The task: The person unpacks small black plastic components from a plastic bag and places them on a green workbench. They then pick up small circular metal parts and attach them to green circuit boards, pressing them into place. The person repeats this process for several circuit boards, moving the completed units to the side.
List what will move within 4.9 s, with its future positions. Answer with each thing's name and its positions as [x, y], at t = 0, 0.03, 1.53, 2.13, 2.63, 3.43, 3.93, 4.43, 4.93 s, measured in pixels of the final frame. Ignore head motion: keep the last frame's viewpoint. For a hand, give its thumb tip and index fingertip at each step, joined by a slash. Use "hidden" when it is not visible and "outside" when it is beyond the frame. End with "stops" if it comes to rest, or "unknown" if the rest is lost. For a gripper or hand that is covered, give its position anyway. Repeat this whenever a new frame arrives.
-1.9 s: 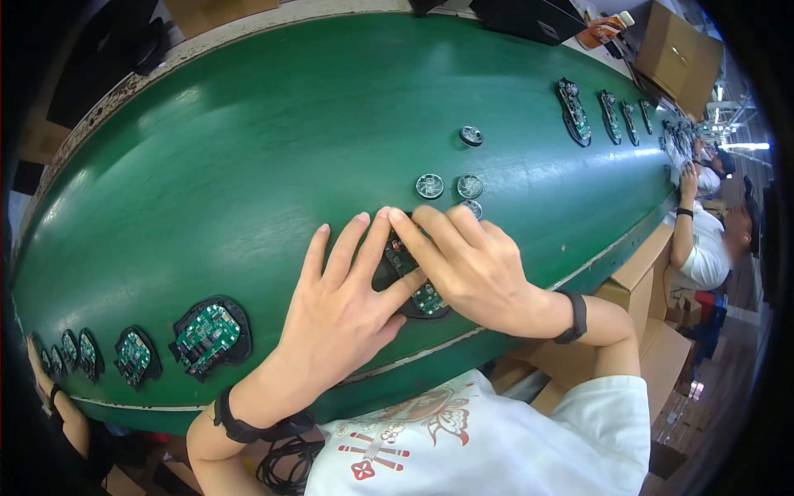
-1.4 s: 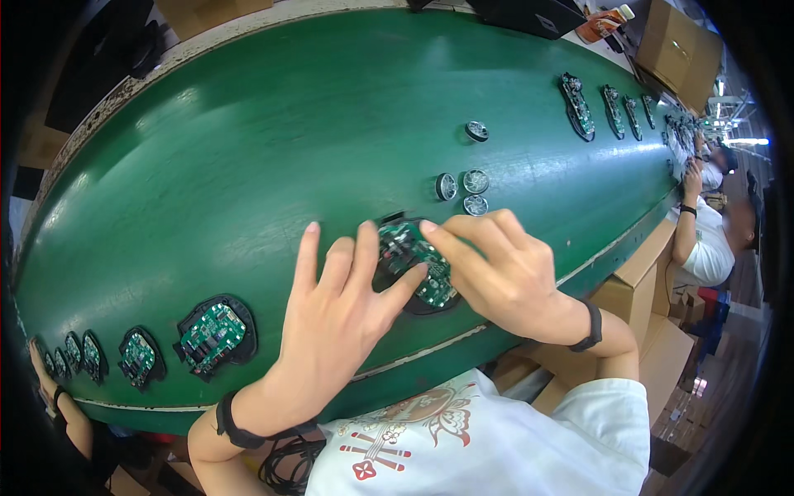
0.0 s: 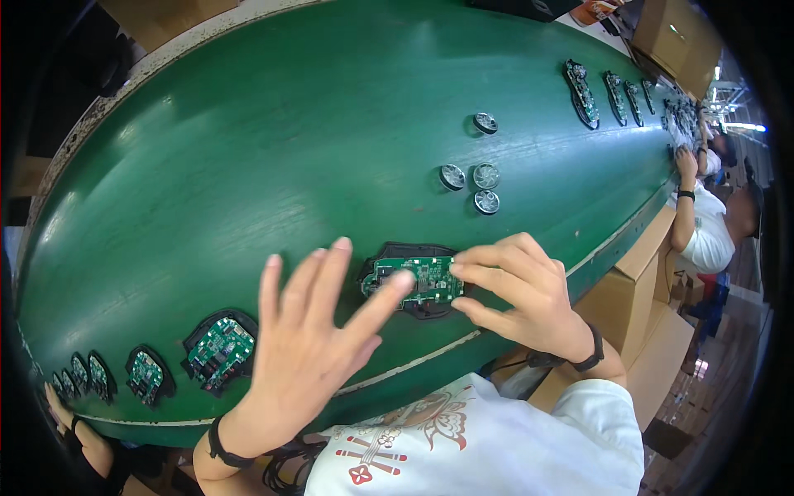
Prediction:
black mouse base with green circuit board: [414, 280] [416, 279] [572, 169] [536, 105] stops
black mouse base with green circuit board: [221, 350] [221, 350] [255, 330] [304, 262] [323, 271] [305, 321] [315, 326] [310, 324] [303, 324]
small round scroll wheel: [378, 284] [381, 285] [566, 147] [526, 77] stops
small round scroll wheel: [452, 177] [452, 177] [452, 177] [477, 165] [393, 256] [383, 266] [300, 296] [292, 296] [284, 302]
left hand: [352, 339]/[389, 278] [344, 344]/[373, 273] [260, 375]/[257, 301] [318, 309]/[290, 215] [272, 327]/[301, 268] [310, 348]/[339, 325] [311, 366]/[318, 324] [304, 367]/[316, 324] [301, 367]/[314, 327]
right hand: [458, 305]/[453, 272] [458, 303]/[452, 266] [563, 199]/[574, 159] [485, 145]/[500, 107] [397, 223]/[380, 188] [392, 282]/[365, 253] [316, 317]/[287, 287] [324, 306]/[292, 288] [330, 324]/[293, 301]

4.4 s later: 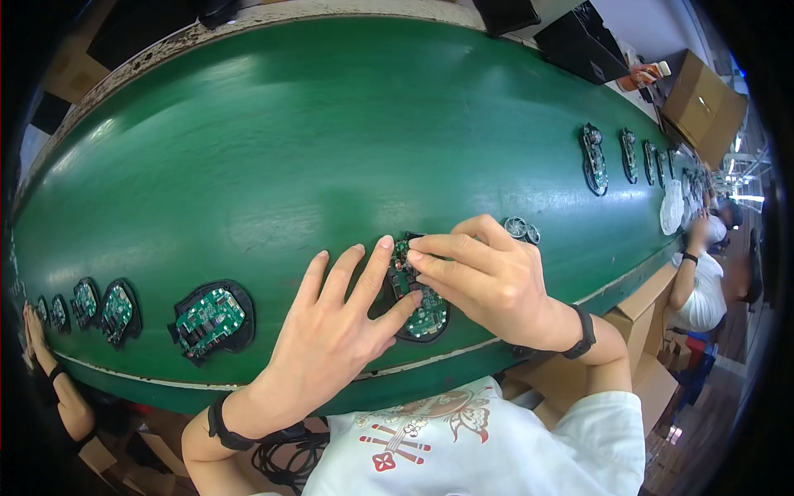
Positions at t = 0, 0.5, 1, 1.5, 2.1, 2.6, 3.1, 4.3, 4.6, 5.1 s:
black mouse base with green circuit board: [417, 290] [411, 289] [402, 280] [401, 280] [392, 281] [462, 126] [539, 144] stops
black mouse base with green circuit board: [212, 320] [212, 320] [212, 320] [212, 320] [212, 320] [222, 322] [268, 310] [357, 295] [357, 295] [368, 293]
small round scroll wheel: [412, 260] [409, 263] [391, 266] [371, 283] [364, 280] [455, 101] [536, 115] stops
small round scroll wheel: [515, 227] [515, 227] [515, 227] [515, 227] [515, 227] [515, 227] [515, 227] hidden hidden [352, 262]
left hand: [378, 338]/[415, 293] [376, 336]/[413, 296] [372, 323]/[406, 285] [346, 319]/[396, 289] [344, 334]/[388, 288] [220, 368]/[200, 292] [243, 331]/[274, 281] [330, 325]/[364, 292] [331, 326]/[364, 293] [337, 338]/[373, 296]
right hand: [434, 276]/[419, 252] [435, 292]/[418, 264] [450, 294]/[430, 264] [439, 308]/[438, 297] [425, 324]/[423, 302] [453, 182]/[461, 137] [531, 243]/[525, 212] [377, 293]/[339, 249] [376, 292]/[338, 250] [385, 289]/[366, 249]

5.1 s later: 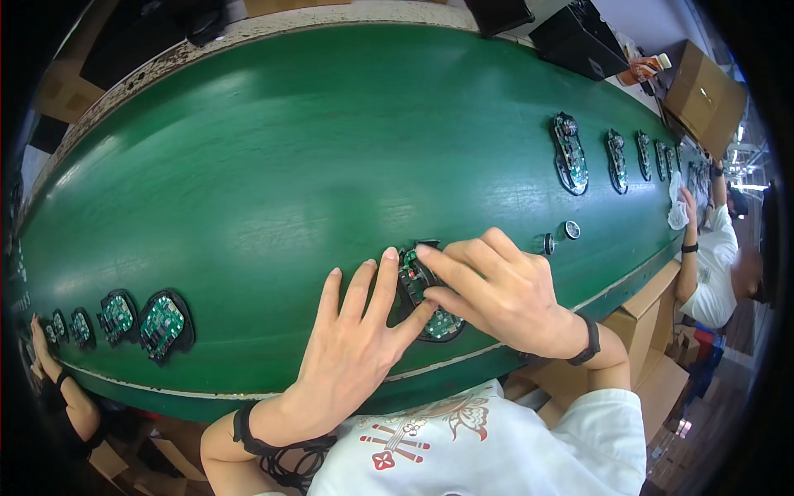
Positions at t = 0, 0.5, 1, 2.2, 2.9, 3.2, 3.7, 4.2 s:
black mouse base with green circuit board: [429, 294] [432, 290] [438, 289] [443, 281] [437, 291] [438, 289] [441, 286] [450, 284]
small round scroll wheel: [422, 267] [431, 262] hidden [435, 261] [429, 274] [426, 278] [422, 286] [429, 282]
left hand: [392, 338]/[430, 297] [395, 321]/[433, 290] [399, 330]/[439, 293] [374, 330]/[404, 269] [388, 326]/[429, 302] [394, 324]/[433, 300] [394, 320]/[435, 298] [389, 315]/[444, 294]
right hand: [445, 290]/[432, 254] [443, 284]/[432, 252] [460, 290]/[441, 255] [467, 289]/[451, 258] [458, 314]/[465, 307] [463, 312]/[470, 313] [462, 311]/[471, 308] [471, 310]/[472, 299]

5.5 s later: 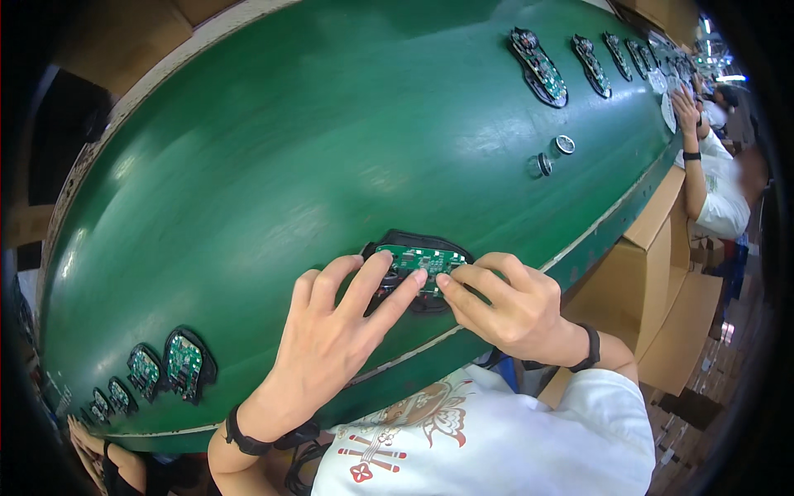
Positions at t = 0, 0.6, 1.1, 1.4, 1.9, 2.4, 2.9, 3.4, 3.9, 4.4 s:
black mouse base with green circuit board: [417, 270] [453, 102] [461, 72] stops
black mouse base with green circuit board: [189, 363] [201, 344] [253, 305] [267, 289] [280, 289] [319, 288] [328, 287] [326, 286] [328, 284] [333, 276]
small round scroll wheel: hidden [433, 71] [437, 39] stops
small round scroll wheel: [543, 164] [543, 164] [543, 164] [506, 182] [396, 235] [245, 310] [222, 318] [202, 324] [226, 304] [232, 306]
small round scroll wheel: [564, 144] [564, 144] [567, 137] [521, 162] [377, 244] hidden hidden hidden hidden [411, 218]
left hand: [364, 317]/[414, 275] [217, 382]/[177, 332] [252, 343]/[276, 298] [266, 321]/[300, 292] [288, 335]/[270, 277] [309, 338]/[319, 292] [316, 331]/[325, 289] [311, 326]/[327, 287] [312, 321]/[329, 284] [326, 323]/[329, 285]
right hand: [456, 300]/[446, 275] [463, 160]/[467, 119] [553, 138]/[563, 120] [492, 199]/[498, 180] [359, 259]/[329, 218] [353, 259]/[294, 238] [317, 283]/[243, 260] [322, 269]/[266, 256] [338, 272]/[302, 252] [342, 284]/[326, 271]

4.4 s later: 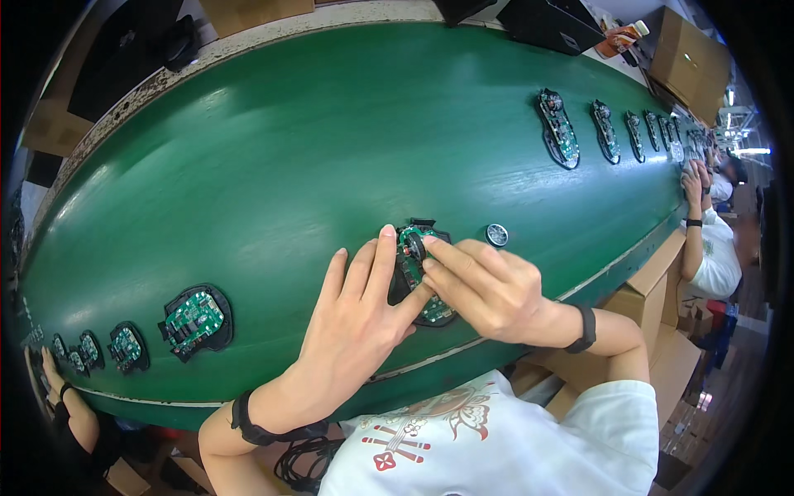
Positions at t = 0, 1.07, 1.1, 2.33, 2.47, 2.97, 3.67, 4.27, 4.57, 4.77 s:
black mouse base with green circuit board: [424, 274] [414, 260] [415, 262] [414, 266] [416, 266] [418, 269] [501, 127] [509, 124] stops
black mouse base with green circuit board: [196, 321] [196, 321] [196, 321] [196, 321] [196, 321] [196, 321] [229, 301] [244, 295] [339, 287] [363, 297]
small round scroll wheel: [416, 248] [390, 265] [390, 268] [389, 275] [390, 274] [390, 272] [498, 98] [504, 95] stops
small round scroll wheel: [496, 234] [496, 234] [496, 234] [496, 234] [496, 234] [496, 234] [496, 234] [516, 230] [465, 233] [412, 247]
left hand: [402, 321]/[426, 278] [366, 297]/[421, 273] [365, 301]/[424, 278] [354, 304]/[421, 284] [355, 304]/[422, 284] [303, 320]/[324, 250] [238, 329]/[227, 275] [230, 334]/[236, 278] [326, 316]/[368, 295] [335, 319]/[380, 300]
right hand: [444, 276]/[437, 260] [464, 276]/[456, 255] [462, 279]/[456, 261] [455, 287]/[455, 280] [457, 288]/[453, 277] [456, 317]/[449, 285] [494, 173]/[507, 146] [511, 245]/[504, 215] [468, 256]/[460, 217] [421, 271]/[408, 226]

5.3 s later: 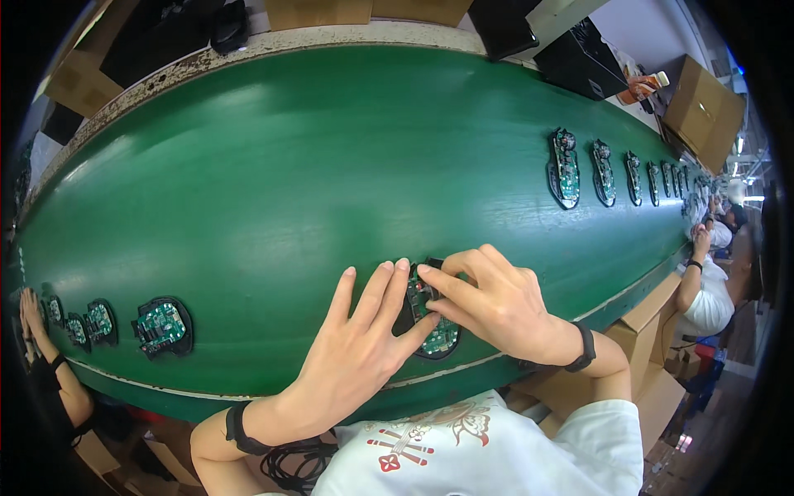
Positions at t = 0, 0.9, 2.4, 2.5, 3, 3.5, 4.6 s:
black mouse base with green circuit board: [429, 311] [434, 307] [444, 304] [439, 301] [426, 305] [429, 303] [485, 209]
small round scroll wheel: [427, 284] [433, 280] hidden hidden [403, 306] [407, 304] [473, 182]
left hand: [387, 342]/[429, 314] [401, 345]/[440, 308] [399, 328]/[450, 295] [392, 328]/[441, 295] [377, 330]/[430, 314] [385, 325]/[431, 309] [228, 314]/[218, 249]
right hand: [441, 305]/[426, 268] [458, 307]/[445, 277] [487, 306]/[488, 293] [478, 315]/[480, 303] [451, 331]/[456, 321] [454, 328]/[454, 319] [486, 264]/[501, 229]

